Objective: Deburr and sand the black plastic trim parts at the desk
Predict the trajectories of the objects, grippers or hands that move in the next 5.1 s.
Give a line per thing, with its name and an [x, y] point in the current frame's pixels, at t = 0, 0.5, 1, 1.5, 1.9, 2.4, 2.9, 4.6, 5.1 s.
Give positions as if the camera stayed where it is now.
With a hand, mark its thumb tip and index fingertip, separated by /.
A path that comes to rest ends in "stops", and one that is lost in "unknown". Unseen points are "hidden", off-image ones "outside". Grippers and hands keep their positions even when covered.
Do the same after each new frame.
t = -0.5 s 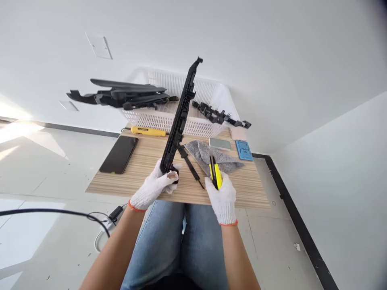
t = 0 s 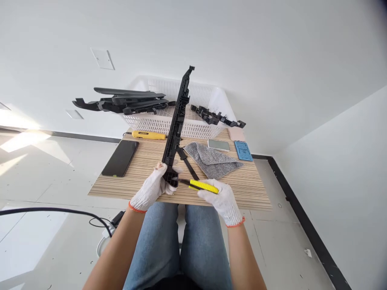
long black plastic trim part: [177, 127] [177, 128] [177, 127] [178, 126] [177, 126] [178, 126] [177, 126] [174, 128] [173, 134]
yellow and black utility knife: [200, 185] [201, 180] [202, 185] [199, 185] [197, 188] [200, 183] [204, 186] [209, 173] [205, 172]
left hand: [172, 164]/[174, 168] [173, 169]/[171, 168] [174, 169]/[174, 165] [174, 168]/[174, 166] [174, 168]/[174, 167] [177, 170]/[171, 169] [175, 170]/[170, 168] [174, 169]/[171, 167] [169, 164]/[171, 166]

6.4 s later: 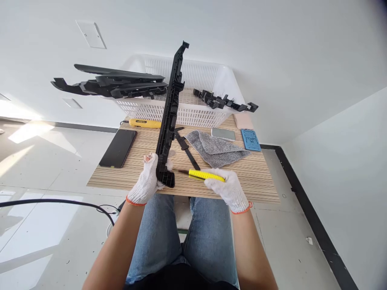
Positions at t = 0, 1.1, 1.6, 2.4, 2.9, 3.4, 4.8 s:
long black plastic trim part: [171, 115] [170, 114] [171, 113] [171, 113] [172, 115] [171, 116] [164, 125]
yellow and black utility knife: [202, 175] [197, 181] [199, 167] [194, 175] [202, 175] [201, 184] [206, 183]
left hand: [160, 146]/[169, 152] [159, 145]/[168, 152] [163, 146]/[172, 152] [162, 147]/[173, 154] [169, 154]/[173, 158] [169, 157]/[175, 155] [171, 160]/[181, 162]
right hand: [199, 184]/[195, 177] [200, 184]/[196, 178] [199, 176]/[196, 174] [196, 182]/[193, 178] [202, 181]/[198, 176] [203, 186]/[198, 180] [210, 187]/[203, 182]

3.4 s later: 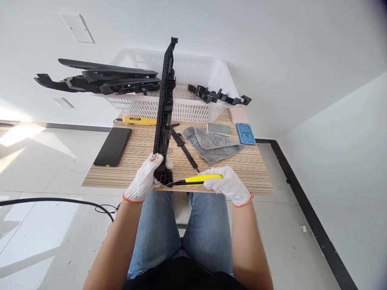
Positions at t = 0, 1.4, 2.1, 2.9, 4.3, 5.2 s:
long black plastic trim part: [164, 113] [158, 122] [152, 124] [157, 133] [165, 135] [160, 142]
yellow and black utility knife: [197, 180] [203, 178] [202, 178] [203, 177] [196, 174] [197, 171]
left hand: [165, 154]/[171, 152] [166, 157]/[177, 158] [168, 163]/[176, 160] [171, 163]/[179, 157] [169, 153]/[181, 164] [168, 152]/[181, 161]

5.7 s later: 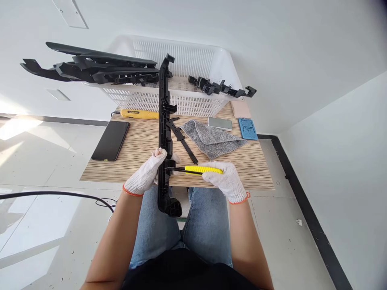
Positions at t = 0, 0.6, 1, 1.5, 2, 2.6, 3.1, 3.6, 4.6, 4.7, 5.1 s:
long black plastic trim part: [164, 141] [166, 141] [161, 147] [161, 148] [162, 151] [165, 156] [166, 156] [168, 159] [169, 155] [169, 155] [170, 158]
yellow and black utility knife: [198, 170] [198, 167] [206, 154] [205, 156] [205, 155] [204, 157] [193, 173] [195, 171] [200, 169] [198, 169] [197, 177]
left hand: [169, 147]/[177, 159] [165, 147]/[173, 160] [174, 170]/[177, 164] [171, 150]/[181, 162] [175, 169]/[177, 148] [174, 154]/[179, 158] [170, 149]/[177, 151] [173, 153]/[170, 161] [175, 155]/[166, 166] stops
right hand: [197, 177]/[194, 171] [198, 172]/[196, 167] [210, 158]/[206, 159] [207, 160]/[205, 161] [208, 160]/[205, 161] [208, 163]/[204, 163] [194, 177]/[195, 176] [197, 177]/[194, 172] [198, 180]/[196, 169] stops

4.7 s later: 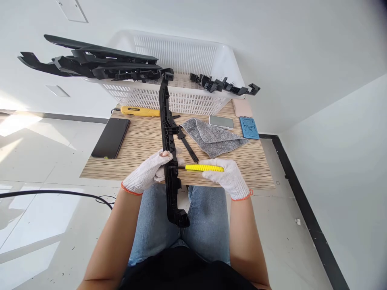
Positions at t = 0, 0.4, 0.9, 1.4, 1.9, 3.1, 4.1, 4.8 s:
yellow and black utility knife: [198, 168] [198, 176] [199, 166] [202, 166] [202, 166] [199, 172] [198, 171] [199, 168]
left hand: [176, 153]/[166, 163] [178, 154]/[165, 162] [176, 155]/[171, 161] [174, 160]/[163, 171] [173, 162]/[168, 169] [165, 147]/[184, 156] [171, 149]/[181, 152] [175, 163]/[183, 157]
right hand: [198, 179]/[197, 168] [198, 179]/[196, 169] [199, 174]/[197, 165] [201, 172]/[199, 165] [201, 172]/[199, 163] [198, 179]/[196, 168] [199, 177]/[196, 167] [197, 174]/[196, 166]

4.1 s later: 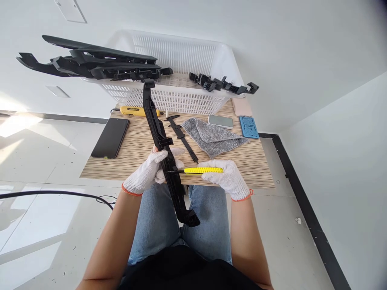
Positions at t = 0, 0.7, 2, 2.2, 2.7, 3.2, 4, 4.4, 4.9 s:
long black plastic trim part: [167, 160] [171, 160] [171, 167] [171, 167] [170, 169] [169, 172] [166, 180] [162, 179] [161, 182]
yellow and black utility knife: [197, 170] [199, 167] [201, 165] [197, 170] [198, 168] [200, 169] [208, 164] [208, 161] [207, 160]
left hand: [170, 149]/[180, 152] [174, 162]/[183, 157] [171, 148]/[182, 162] [172, 149]/[182, 163] unknown
right hand: [198, 177]/[195, 166] [197, 173]/[196, 166] [198, 174]/[198, 165] [197, 176]/[196, 167] [197, 177]/[196, 165] [197, 178]/[195, 166] [210, 168]/[206, 164] [211, 168]/[205, 161] [210, 168]/[203, 159]

